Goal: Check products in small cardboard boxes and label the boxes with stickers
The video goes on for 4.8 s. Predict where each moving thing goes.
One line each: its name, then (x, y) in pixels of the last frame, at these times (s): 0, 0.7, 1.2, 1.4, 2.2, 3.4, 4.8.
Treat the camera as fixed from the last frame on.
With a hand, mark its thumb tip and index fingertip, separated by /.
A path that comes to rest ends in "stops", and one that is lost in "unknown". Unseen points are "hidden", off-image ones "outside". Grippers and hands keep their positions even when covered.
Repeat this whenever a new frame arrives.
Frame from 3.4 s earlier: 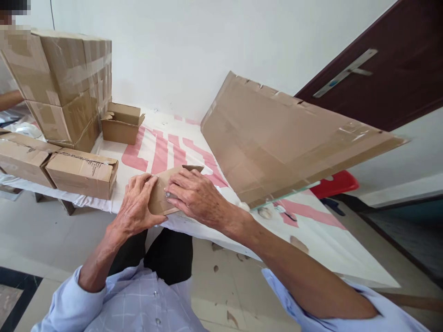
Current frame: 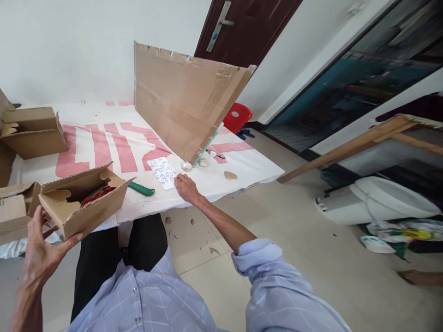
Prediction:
small cardboard box: (84, 201) (90, 210) (85, 210) (85, 212) stops
small white sticker: hidden (118, 198) (107, 198) (109, 207) (110, 209) (113, 212) (134, 206)
left hand: (83, 232)/(46, 201) (52, 237)/(56, 220) (49, 231)/(59, 218) (50, 231)/(59, 218) (51, 233)/(60, 220) stops
right hand: (176, 183)/(175, 185) (150, 192)/(143, 187) (121, 214)/(109, 205) (116, 210)/(105, 202) (116, 209)/(105, 207) (117, 207)/(117, 210) (139, 201)/(140, 207)

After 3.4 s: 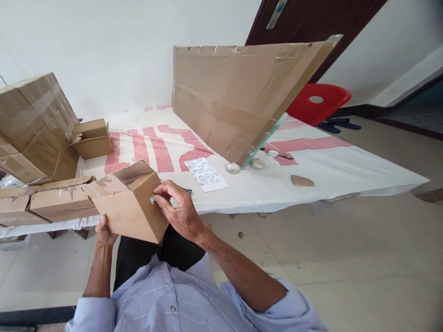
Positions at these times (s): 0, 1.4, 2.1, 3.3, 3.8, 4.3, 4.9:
small cardboard box: (129, 203) (127, 203) (128, 206) hidden (139, 198) (139, 194) (151, 197)
red snack packet: hidden hidden (115, 193) hidden hidden hidden (150, 192)
small white sticker: (152, 199) (171, 197) (208, 179) (206, 183) hidden hidden hidden
right hand: (155, 195)/(155, 198) (176, 192)/(176, 198) (211, 181)/(210, 183) (208, 184)/(206, 187) (208, 182)/(203, 186) (193, 188)/(190, 191) (184, 191)/(172, 182)

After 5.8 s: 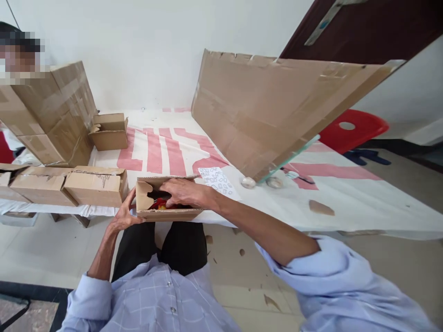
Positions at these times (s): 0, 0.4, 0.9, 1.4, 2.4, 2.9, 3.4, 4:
small cardboard box: (168, 200) (168, 201) (167, 195) (159, 178) (156, 189) stops
red snack packet: (159, 203) (161, 202) (163, 176) (179, 139) (128, 142) (118, 147) (121, 154) (119, 143)
left hand: (146, 220)/(138, 184) (148, 222)/(139, 185) (145, 213)/(135, 181) (147, 201)/(131, 176) (95, 119)/(103, 120) (116, 149)/(107, 144) (120, 155)/(110, 152) (118, 147)/(103, 141)
right hand: (167, 204)/(163, 200) (169, 208)/(163, 203) (173, 188)/(168, 180) (181, 160)/(174, 149) (142, 152)/(140, 149) (127, 149)/(128, 153) (125, 152)/(129, 157) (128, 147)/(127, 149)

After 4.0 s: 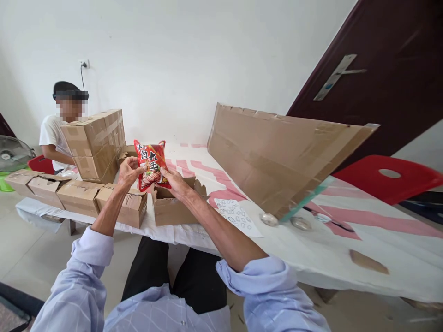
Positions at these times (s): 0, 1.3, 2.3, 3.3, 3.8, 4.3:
small cardboard box: (176, 204) (176, 204) (180, 186) (141, 171) (138, 154) (142, 152)
red snack packet: (151, 165) (152, 171) (142, 170) hidden hidden hidden
left hand: (150, 168)/(138, 162) (151, 173)/(139, 171) (145, 160)/(143, 161) (150, 181)/(147, 177) (151, 168)/(148, 168) (155, 164)/(155, 156)
right hand: (158, 168)/(156, 171) (158, 172)/(157, 175) (194, 191)/(192, 196) (191, 206)/(188, 202) (203, 220)/(202, 213) (205, 220)/(203, 213)

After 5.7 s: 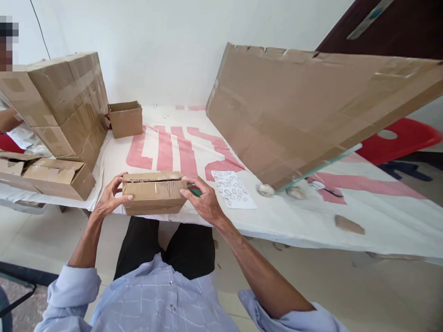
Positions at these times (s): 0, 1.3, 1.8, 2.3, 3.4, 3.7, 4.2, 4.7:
small cardboard box: (154, 193) (160, 196) (161, 197) (161, 196) (165, 197) (169, 190) (157, 188) (155, 189)
left hand: (133, 197)/(129, 185) (147, 218)/(141, 178) (145, 219)/(136, 177) (144, 219)/(135, 178) (147, 224)/(136, 178) (144, 227)/(131, 186) (144, 219)/(130, 182) (151, 216)/(137, 178)
right hand: (181, 188)/(180, 183) (166, 195)/(162, 189) (169, 192)/(165, 188) (167, 192)/(165, 190) (159, 195)/(168, 191) (163, 193)/(176, 193) (170, 182)/(179, 190) (150, 192)/(150, 189)

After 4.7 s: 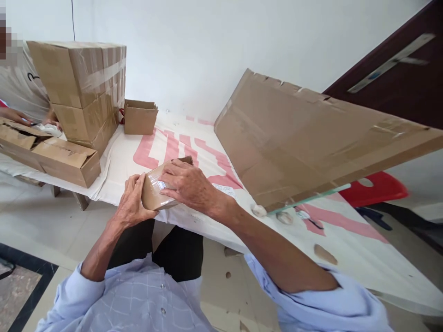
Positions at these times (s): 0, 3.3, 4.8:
small white sticker: (160, 185) (249, 197) hidden
left hand: (155, 211)/(150, 172) (141, 202)/(130, 172) (158, 214)/(154, 174)
right hand: (160, 188)/(161, 185) (252, 196)/(243, 197) (169, 181)/(166, 185)

